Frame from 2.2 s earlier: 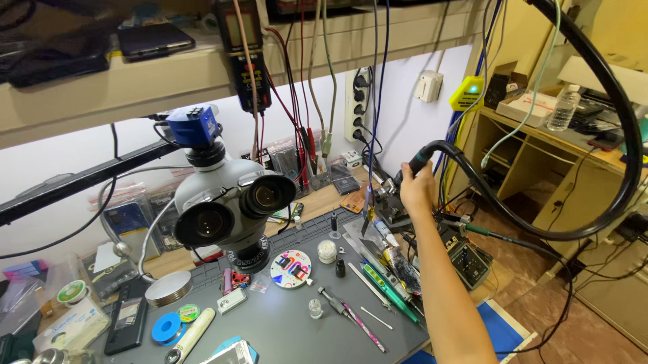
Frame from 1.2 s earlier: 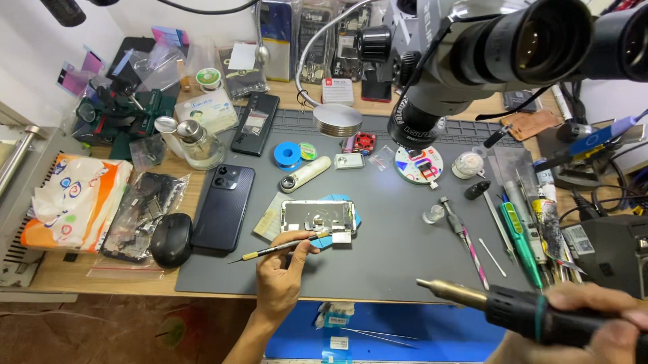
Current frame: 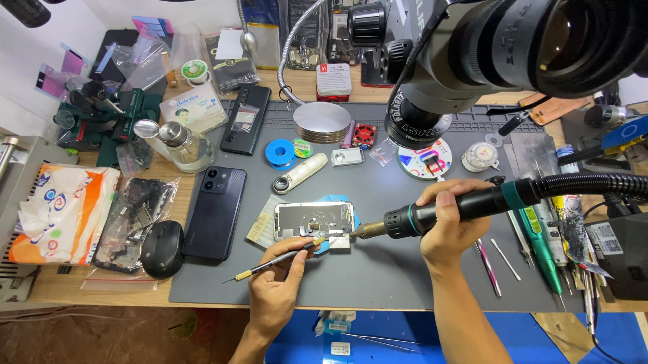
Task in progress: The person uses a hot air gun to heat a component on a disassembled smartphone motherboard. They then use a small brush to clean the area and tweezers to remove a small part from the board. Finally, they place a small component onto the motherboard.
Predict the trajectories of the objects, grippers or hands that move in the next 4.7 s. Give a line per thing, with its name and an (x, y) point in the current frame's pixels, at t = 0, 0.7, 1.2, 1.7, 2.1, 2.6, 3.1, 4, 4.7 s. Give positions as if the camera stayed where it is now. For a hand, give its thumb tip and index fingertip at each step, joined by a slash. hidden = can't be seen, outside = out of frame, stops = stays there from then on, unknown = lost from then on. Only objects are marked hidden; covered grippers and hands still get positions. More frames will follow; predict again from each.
black and gold precision knife: (278, 260) (302, 288) (306, 291) (310, 292) (311, 294) (311, 294) stops
left hand: (303, 256)/(305, 244) (317, 282)/(319, 270) (319, 283)/(321, 271) (323, 281)/(325, 271) (323, 281)/(326, 270) (324, 280)/(327, 270) stops

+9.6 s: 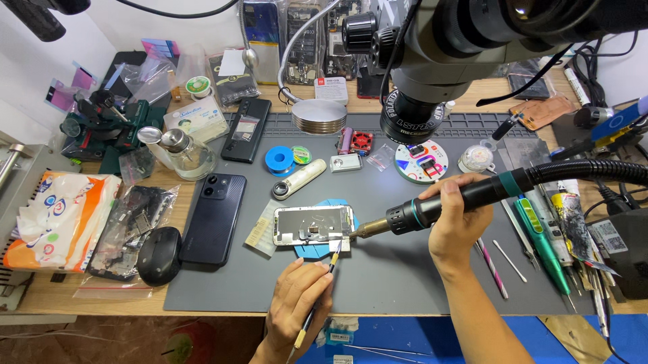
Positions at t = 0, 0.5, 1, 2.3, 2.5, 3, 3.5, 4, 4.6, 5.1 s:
black and gold precision knife: (316, 300) (316, 300) (316, 299) (317, 298) (317, 298) (314, 295) (313, 294) (275, 264) (257, 248) (268, 250)
left hand: (328, 286)/(329, 278) (328, 285)/(330, 278) (328, 286)/(330, 277) (328, 286)/(330, 277) (329, 286)/(330, 277) (327, 284)/(328, 275) (327, 283)/(326, 274) (293, 263)/(294, 249) (279, 247)/(278, 238) (285, 250)/(288, 240)

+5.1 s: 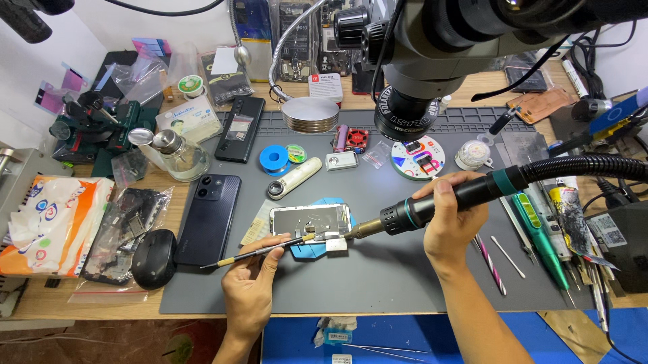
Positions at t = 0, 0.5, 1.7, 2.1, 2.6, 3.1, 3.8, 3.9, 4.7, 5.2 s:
black and gold precision knife: (263, 251) (271, 251) (313, 297) (315, 299) (315, 300) (313, 297) (308, 293) (307, 293) (311, 297) (307, 294)
left hand: (280, 251)/(283, 240) (287, 253)/(283, 246) (321, 293)/(321, 285) (323, 293)/(323, 289) (325, 296)/(325, 291) (326, 292)/(319, 288) (320, 289)/(314, 287) (318, 289)/(313, 288) (320, 292)/(318, 289) (318, 288)/(312, 288)

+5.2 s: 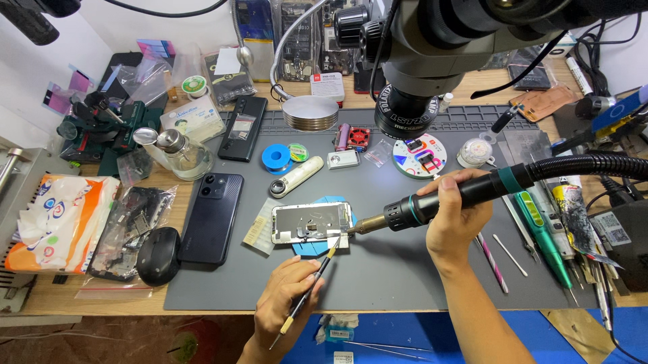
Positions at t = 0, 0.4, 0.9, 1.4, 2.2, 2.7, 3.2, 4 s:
black and teal hot air gun: (438, 202) (439, 203) (439, 203) (443, 201) (547, 257) outside outside outside
black and gold precision knife: (308, 290) (304, 287) (305, 285) (306, 287) (306, 299) (307, 276) (299, 292) (310, 293)
left hand: (319, 285)/(313, 284) (317, 283)/(309, 281) (318, 283)/(310, 281) (319, 283)/(312, 281) (321, 294)/(317, 290) (306, 282)/(301, 278) (314, 288)/(309, 284) (323, 293)/(319, 287)
right hand: (448, 179)/(454, 180) (447, 179)/(453, 180) (449, 179)/(454, 180) (453, 179)/(459, 180) (621, 245)/(628, 248) outside outside (585, 193)/(589, 177)

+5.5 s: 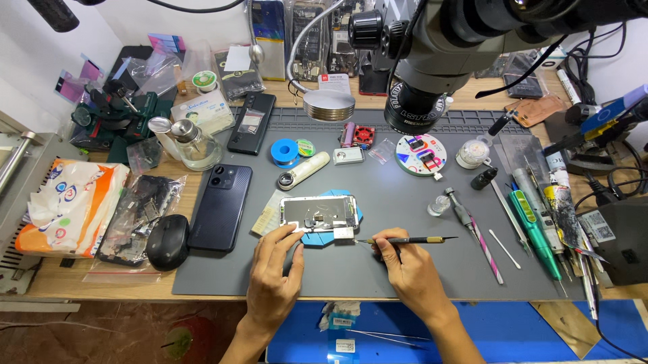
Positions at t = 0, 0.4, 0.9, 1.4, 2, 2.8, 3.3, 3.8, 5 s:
black and gold precision knife: (407, 240) (421, 234) (425, 235) (421, 237) (421, 236) (420, 237) (434, 236) (438, 237) (423, 238)
left hand: (299, 250)/(300, 234) (299, 250)/(300, 234) (300, 249)/(301, 233) (302, 249)/(303, 233) (304, 249)/(305, 236) (312, 254)/(313, 244) (364, 259)/(359, 253) (363, 249)/(360, 246) (320, 242)/(323, 235)
right hand: (383, 243)/(376, 245) (394, 237)/(386, 235) (400, 232)/(396, 237) (395, 235)/(392, 237) (395, 236)/(392, 241) (394, 237)/(392, 244) (407, 234)/(400, 239) (411, 233)/(404, 237) (397, 237)/(394, 244)

